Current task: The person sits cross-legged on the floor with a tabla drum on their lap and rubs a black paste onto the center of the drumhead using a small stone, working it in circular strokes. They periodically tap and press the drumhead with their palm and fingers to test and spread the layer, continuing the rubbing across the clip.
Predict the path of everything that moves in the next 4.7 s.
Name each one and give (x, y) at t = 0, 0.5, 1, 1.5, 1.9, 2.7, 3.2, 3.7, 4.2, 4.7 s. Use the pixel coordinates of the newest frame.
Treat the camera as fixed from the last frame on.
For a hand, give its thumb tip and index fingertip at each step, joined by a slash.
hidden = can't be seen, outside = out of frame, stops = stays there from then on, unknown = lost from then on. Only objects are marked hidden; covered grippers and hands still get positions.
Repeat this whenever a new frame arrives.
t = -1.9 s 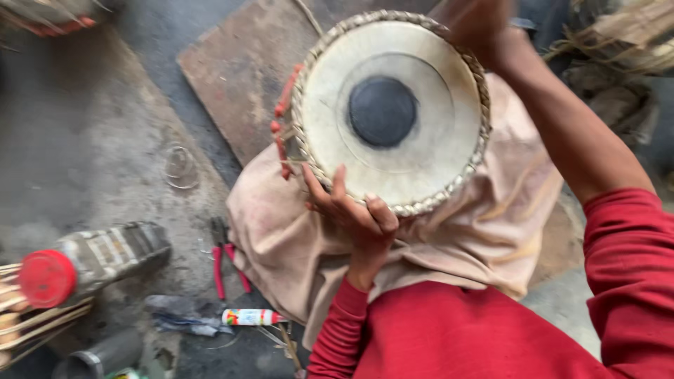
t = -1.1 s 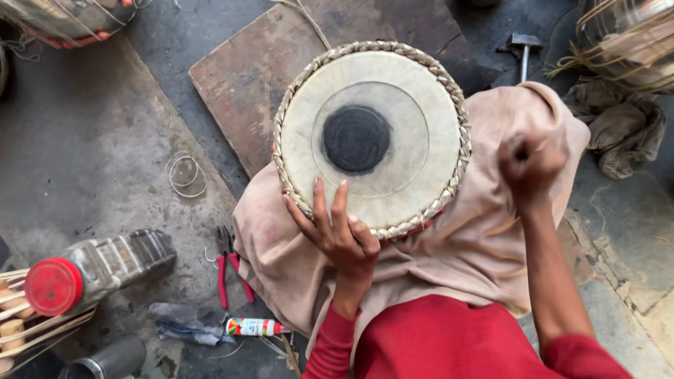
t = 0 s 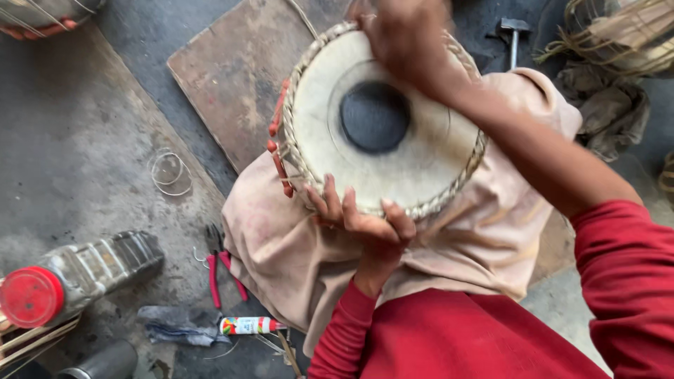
tabla drum: (383, 118) (373, 130) (371, 131) (363, 128) (365, 130) (362, 135) (369, 128) (361, 131) (356, 130) (347, 131)
smooth black stone: hidden (495, 42) (526, 119) (394, 182) (422, 158) hidden hidden hidden hidden hidden
left hand: (383, 195)/(343, 181) (373, 220)/(324, 210) (384, 215)/(356, 201) (410, 191)/(367, 170) (429, 162)/(418, 141) (338, 103)/(328, 117) (311, 96)/(297, 109) (321, 122)/(313, 128) (331, 122)/(330, 128) (323, 113)/(322, 114)
right hand: (343, 87)/(344, 50) outside (575, 86)/(558, 86) (457, 119)/(438, 91) (456, 154)/(478, 121) (453, 150)/(463, 114) (453, 148)/(461, 108) (455, 147)/(462, 112) (450, 144)/(457, 107) (438, 145)/(445, 106)

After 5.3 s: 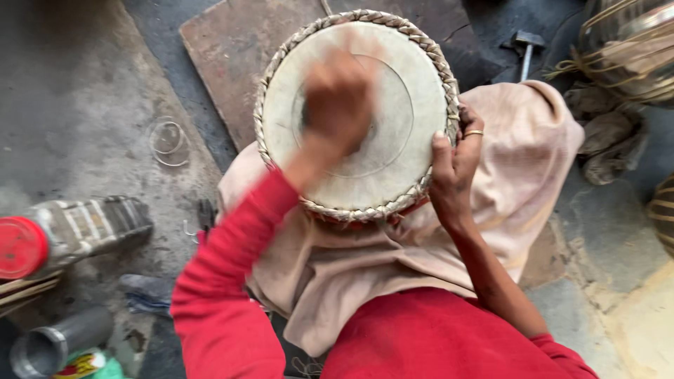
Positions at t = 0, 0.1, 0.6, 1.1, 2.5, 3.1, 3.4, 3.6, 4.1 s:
tabla drum: (358, 116) (358, 116) (359, 114) (360, 114) (365, 113) (370, 114) (359, 113) (366, 112) (375, 113)
left hand: (347, 55)/(340, 60) (355, 47)/(341, 60) (307, 49)/(301, 58) (313, 99)/(312, 100) (297, 106)/(293, 85) (299, 94)/(292, 60) (322, 114)/(319, 76) (274, 104)/(259, 74) (314, 175)/(306, 182)
right hand: (444, 138)/(456, 104) (442, 139)/(456, 104) (444, 137)/(454, 103) (449, 135)/(457, 103) (454, 133)/(459, 100) (456, 134)/(463, 104) (452, 135)/(461, 107) (459, 134)/(468, 104) (457, 136)/(473, 110)

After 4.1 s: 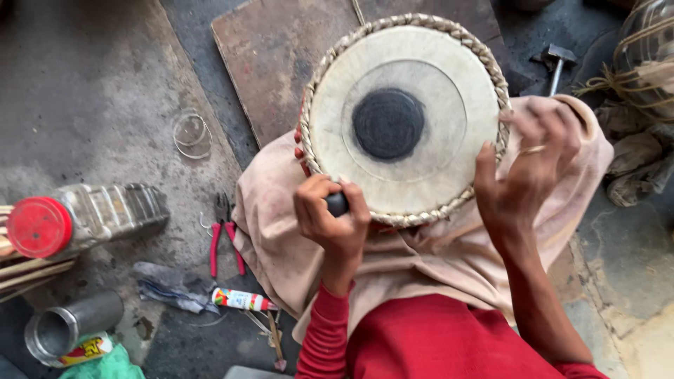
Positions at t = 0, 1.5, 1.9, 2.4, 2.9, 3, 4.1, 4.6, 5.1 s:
tabla drum: (404, 120) (413, 132) (412, 132) (414, 133) (415, 133) (414, 133) (420, 126) (418, 131) (406, 136)
smooth black stone: (336, 203) (505, 143) (494, 160) (493, 159) (493, 155) (493, 154) hidden (580, 72) hidden
left hand: (338, 177)/(330, 183) (345, 196)/(309, 178) (371, 166)/(332, 132) (426, 188)/(402, 150) (410, 160)/(382, 126) (389, 150)/(359, 116) (393, 191)/(349, 173) (387, 201)/(339, 183) (440, 168)/(437, 116)
right hand: (485, 149)/(503, 124) (477, 119)/(476, 125) (485, 123)/(479, 141) (486, 126)/(479, 143) (477, 126)/(479, 146) (468, 128)/(476, 145) (378, 86)/(389, 89) (619, 29)/(609, 51) (558, 190)/(548, 192)

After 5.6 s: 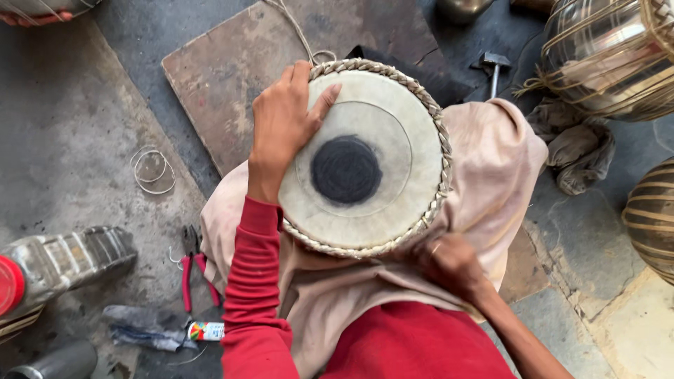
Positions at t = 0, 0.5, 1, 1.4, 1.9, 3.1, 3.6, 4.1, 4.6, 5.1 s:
tabla drum: (355, 157) (364, 175) (365, 175) (364, 170) (355, 154) (346, 146) (345, 146) (350, 143) (379, 136) (367, 138)
smooth black stone: hidden hidden hidden hidden (399, 257) (391, 255) (391, 259) (415, 186) (440, 90) (418, 125)
left hand: (337, 86)/(308, 69) (357, 125)/(312, 88) (355, 127)/(311, 90) (356, 124)/(312, 81) (340, 103)/(292, 77) (411, 200)/(384, 143) (275, 201)/(242, 162) (276, 201)/(250, 166) (373, 244)/(325, 227) (343, 207)/(296, 182)
right hand: (431, 245)/(434, 239) (397, 271)/(382, 240) (420, 318)/(406, 254) (440, 321)/(419, 258) (404, 271)/(417, 255) (386, 270)/(398, 243) (389, 272)/(396, 247) (406, 197)/(430, 172) (436, 98)/(432, 84) (419, 92)/(408, 115)

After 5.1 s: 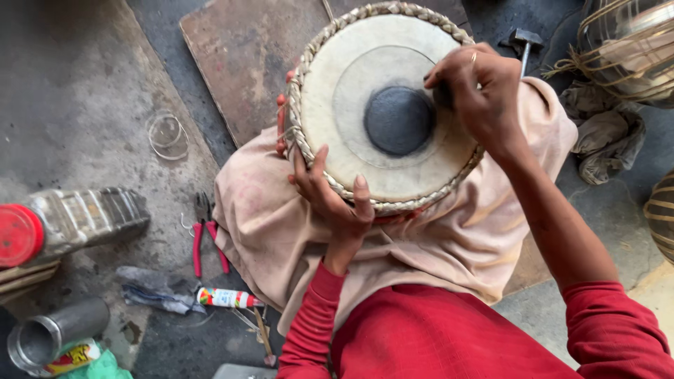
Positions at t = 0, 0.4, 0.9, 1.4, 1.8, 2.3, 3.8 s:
tabla drum: (390, 107) (406, 103) (409, 97) (397, 112) (393, 116) (391, 111) (381, 117)
smooth black stone: (444, 95) (445, 66) (443, 92) (441, 119) (439, 140) (432, 143) hidden
left hand: (360, 178)/(314, 149) (375, 175)/(354, 149) (383, 176)/(343, 153) (368, 196)/(331, 174) (363, 199)/(327, 178) (374, 190)/(330, 170) (415, 64)/(412, 61)
right hand: (450, 59)/(435, 84) (417, 48)/(435, 37) (367, 101)/(360, 85) unknown

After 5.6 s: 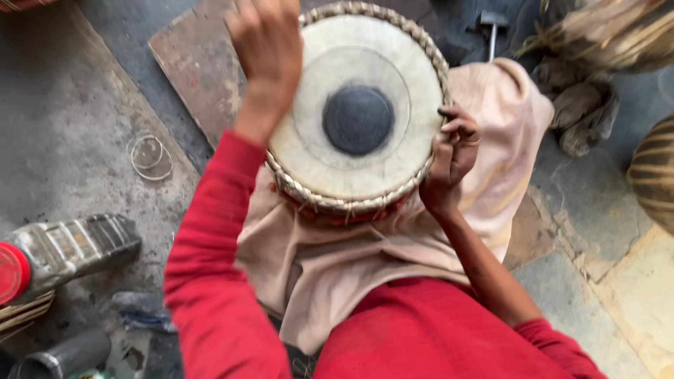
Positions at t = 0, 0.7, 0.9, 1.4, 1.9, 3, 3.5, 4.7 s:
tabla drum: (353, 106) (357, 111) (355, 111) (356, 110) (357, 112) (362, 106) (357, 110) (376, 96)
smooth black stone: hidden (346, 182) (346, 184) (349, 172) (351, 173) (387, 169) (397, 171) hidden
left hand: outside (353, 159)/(342, 156) (352, 162)/(340, 161) (360, 153)/(347, 151) (361, 152)/(352, 151) (397, 149)/(388, 147) (403, 148)/(397, 143) (361, 139)/(310, 131)
right hand: (439, 143)/(446, 129) (447, 147)/(448, 133) (446, 148)/(448, 134) (447, 141)/(447, 126) (445, 140)/(446, 127) (460, 107)/(460, 91) (453, 100)/(449, 87) (319, 81)/(327, 63)

